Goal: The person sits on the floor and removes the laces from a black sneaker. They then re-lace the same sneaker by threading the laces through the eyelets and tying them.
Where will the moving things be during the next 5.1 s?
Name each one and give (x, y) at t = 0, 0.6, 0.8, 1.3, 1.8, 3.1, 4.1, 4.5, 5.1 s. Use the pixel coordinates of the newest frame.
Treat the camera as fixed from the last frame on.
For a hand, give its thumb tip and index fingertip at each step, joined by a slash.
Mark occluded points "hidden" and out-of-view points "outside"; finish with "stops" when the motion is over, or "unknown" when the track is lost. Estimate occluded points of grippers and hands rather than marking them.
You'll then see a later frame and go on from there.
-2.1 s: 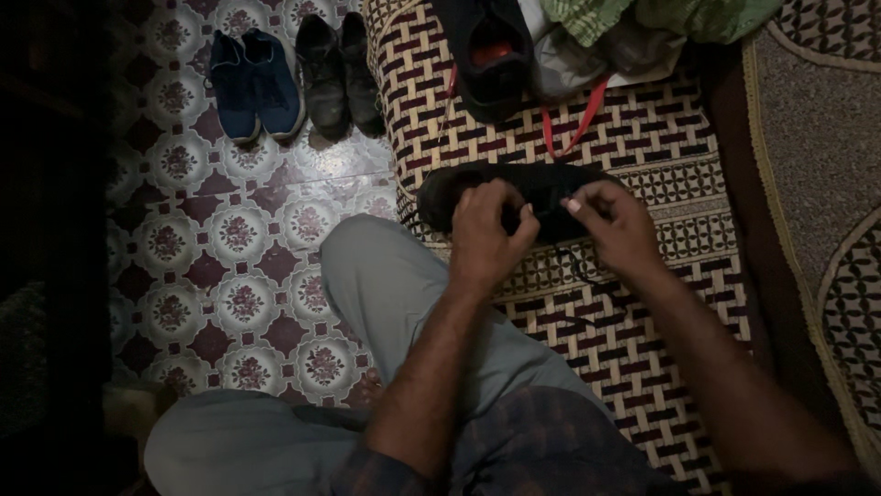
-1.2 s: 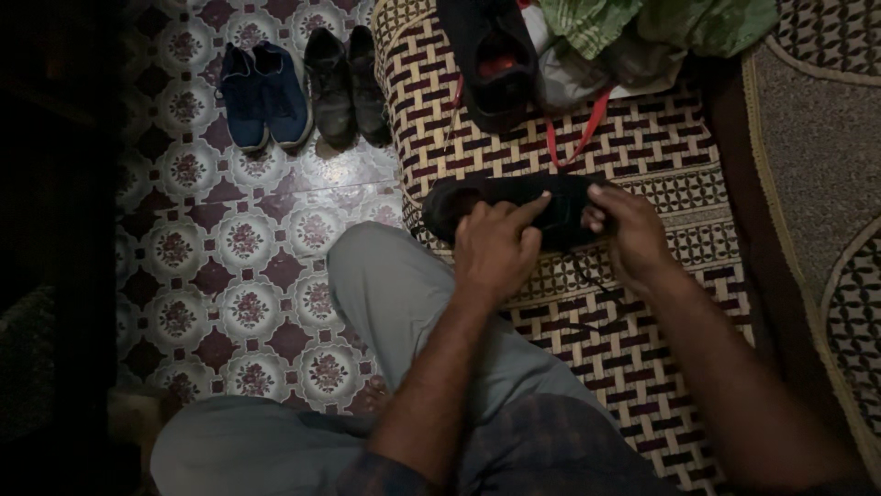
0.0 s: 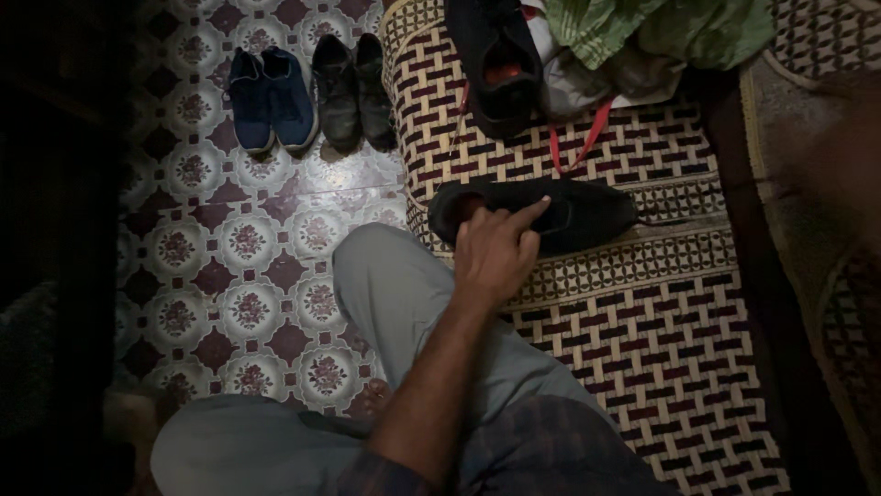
black sneaker with red insole: (534, 215) (534, 212) (534, 211) (531, 210) (533, 208) (533, 206) (534, 216) (631, 186) (644, 182)
black shoelace: (695, 207) (686, 201) (683, 201) (680, 195) (667, 199) (656, 204) (701, 192) stops
left hand: (526, 234)/(541, 200) (531, 236)/(547, 200) (533, 235)/(545, 199) (532, 242)/(545, 201) (544, 238)/(544, 198) (530, 246)/(544, 201) (497, 211)/(494, 201) (500, 205)/(499, 204) (503, 206)/(502, 208)
right hand: (759, 148)/(775, 123) (587, 184)/(584, 173) (581, 176)/(577, 166) (612, 122)/(608, 122) (579, 248)/(587, 225) (672, 206)/(670, 186) (577, 263)/(593, 184) (607, 266)/(690, 224) (591, 251)/(687, 239)

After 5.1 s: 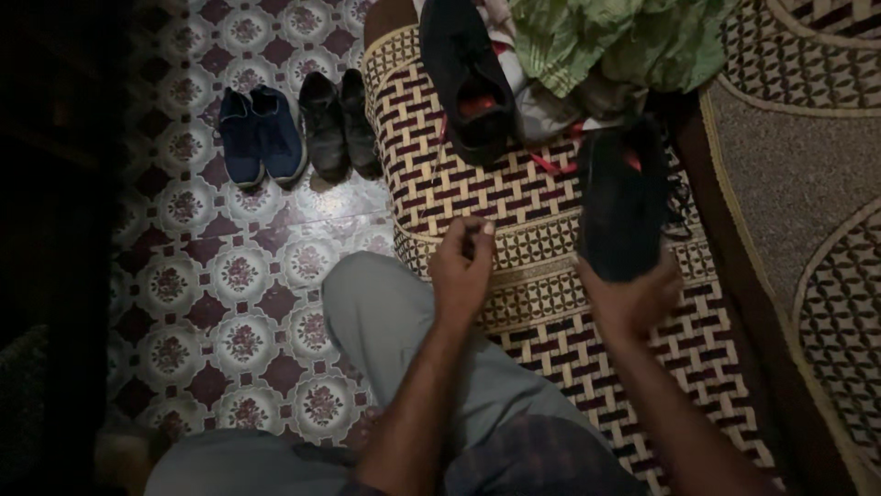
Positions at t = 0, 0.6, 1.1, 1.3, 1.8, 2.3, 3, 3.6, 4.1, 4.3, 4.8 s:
black sneaker with red insole: (622, 200) (626, 179) stops
black sneaker with red insole: (467, 76) (467, 76) (456, 69) (449, 114) (517, 216) (517, 227) stops
black shoelace: (471, 52) (471, 52) (471, 52) (471, 52) (471, 52) (532, 219) stops
left hand: (488, 227)/(487, 229) (482, 227)/(482, 225) (474, 221)/(472, 216) (468, 219)/(465, 213) (518, 243)/(497, 225) (531, 260)/(512, 229) (528, 253)/(515, 233) (519, 245)/(520, 234) (522, 249)/(520, 231) (524, 249)/(527, 230) (525, 250)/(522, 243)
right hand: (576, 266)/(669, 252) (530, 204)/(558, 154) (499, 151)/(487, 122) (528, 213)/(513, 186) (530, 319)/(524, 289) (559, 254)/(564, 231) (549, 255)/(551, 232) (548, 253)/(551, 238) (541, 252)/(546, 244) (541, 248)/(546, 244) (542, 250)/(547, 236)

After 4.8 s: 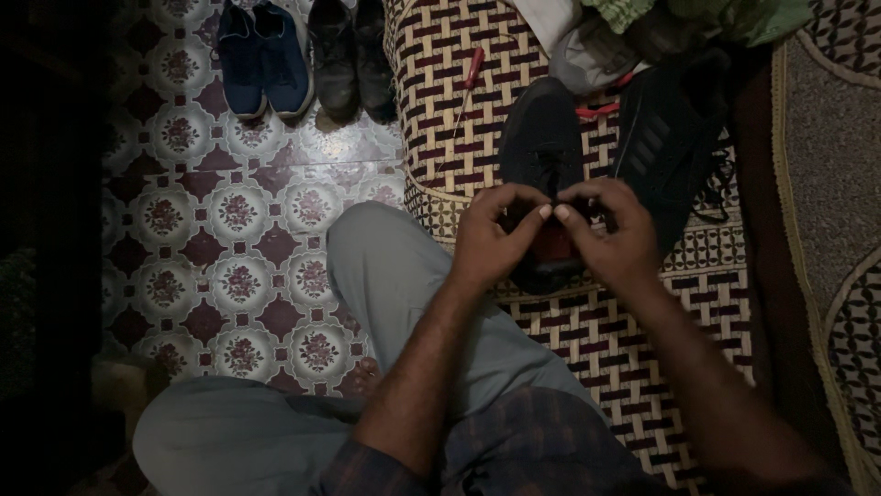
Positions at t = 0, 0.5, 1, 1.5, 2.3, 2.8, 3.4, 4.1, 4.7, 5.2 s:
left hand: (545, 211)/(542, 204) (543, 209)/(537, 206) (535, 202)/(532, 206) (530, 196)/(526, 197) (528, 200)/(527, 195) (533, 212)/(531, 201) (512, 187)/(503, 174) (535, 213)/(530, 199) (506, 196)/(498, 196) (490, 180)/(425, 156)
right hand: (562, 213)/(570, 198) (558, 217)/(566, 206) (556, 220)/(562, 199) (583, 227)/(580, 226) (552, 214)/(555, 196) (552, 214)/(555, 189) (556, 207)/(562, 171) (579, 222)/(570, 195) (647, 200)/(635, 201) (660, 184)/(711, 151)

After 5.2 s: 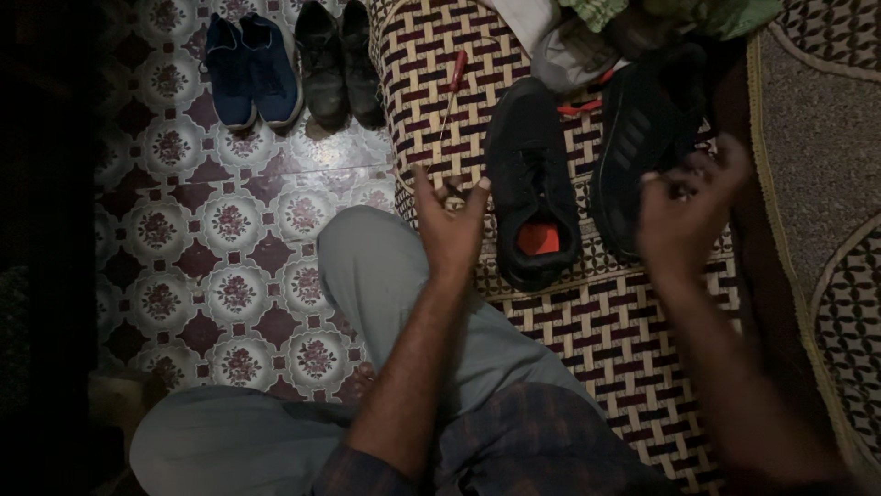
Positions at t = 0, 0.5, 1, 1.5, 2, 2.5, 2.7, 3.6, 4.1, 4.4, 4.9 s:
left hand: (483, 182)/(418, 160) (541, 219)/(512, 163) (543, 222)/(554, 193) (535, 228)/(538, 180) (534, 228)/(507, 219) (516, 206)/(506, 206) (512, 205)/(502, 202) (515, 205)/(505, 205) (509, 203)/(501, 206) (508, 206)/(496, 192) (510, 207)/(509, 177)
right hand: (652, 180)/(701, 146) (567, 214)/(588, 181) (580, 212)/(592, 176) (578, 214)/(582, 180) (569, 217)/(580, 177) (547, 217)/(549, 193) (539, 215)/(540, 188) (536, 207)/(538, 188) (617, 186)/(610, 184) (586, 224)/(579, 224) (575, 197)/(571, 186)

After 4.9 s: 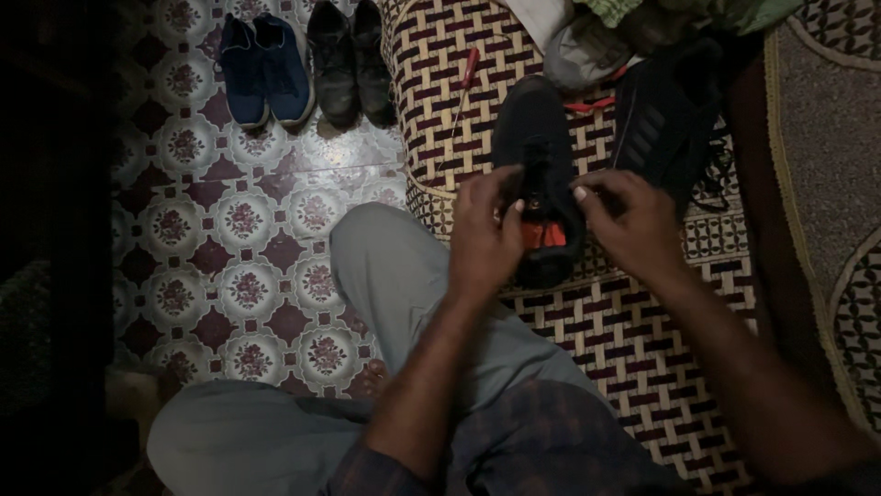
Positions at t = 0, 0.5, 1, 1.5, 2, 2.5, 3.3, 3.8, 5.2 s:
left hand: (514, 204)/(514, 174) (534, 221)/(534, 197) (540, 225)/(559, 198) (565, 208)/(574, 190) (557, 212)/(550, 192) (534, 220)/(533, 202) (540, 216)/(538, 215) (540, 219)/(530, 212) (593, 222)/(601, 213)
right hand: (580, 195)/(577, 184) (559, 221)/(572, 190) (596, 211)/(593, 186) (599, 206)/(598, 182) (598, 207)/(599, 183) (582, 212)/(580, 188) (584, 216)/(586, 185) (582, 217)/(595, 192) (589, 214)/(590, 194)

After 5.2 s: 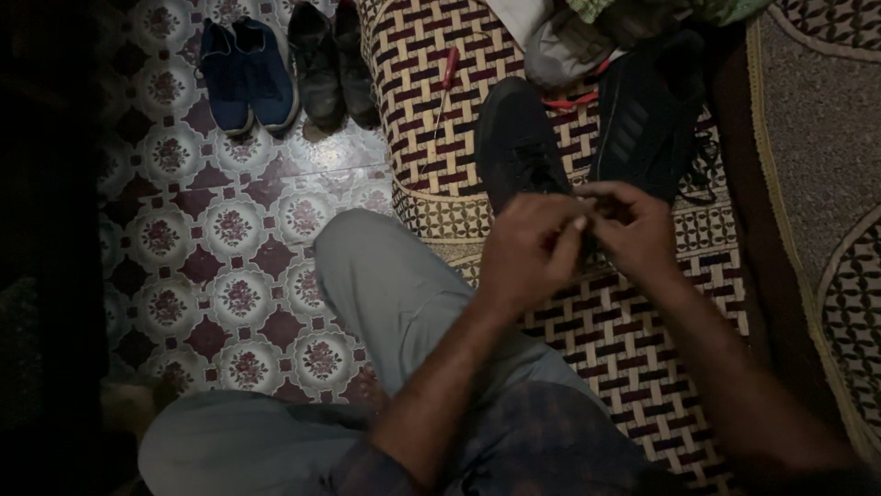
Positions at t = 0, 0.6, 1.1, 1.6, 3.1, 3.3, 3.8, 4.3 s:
left hand: (582, 221)/(589, 211) (522, 202)/(511, 188) (523, 204)/(517, 189) (527, 205)/(521, 191) (538, 224)/(534, 205) stops
right hand: (580, 212)/(580, 191) (587, 198)/(589, 159) (560, 182)/(558, 157) (553, 179)/(557, 165) (554, 186)/(527, 162) (551, 186)/(530, 172) (567, 164)/(549, 124) (558, 172)/(539, 160)

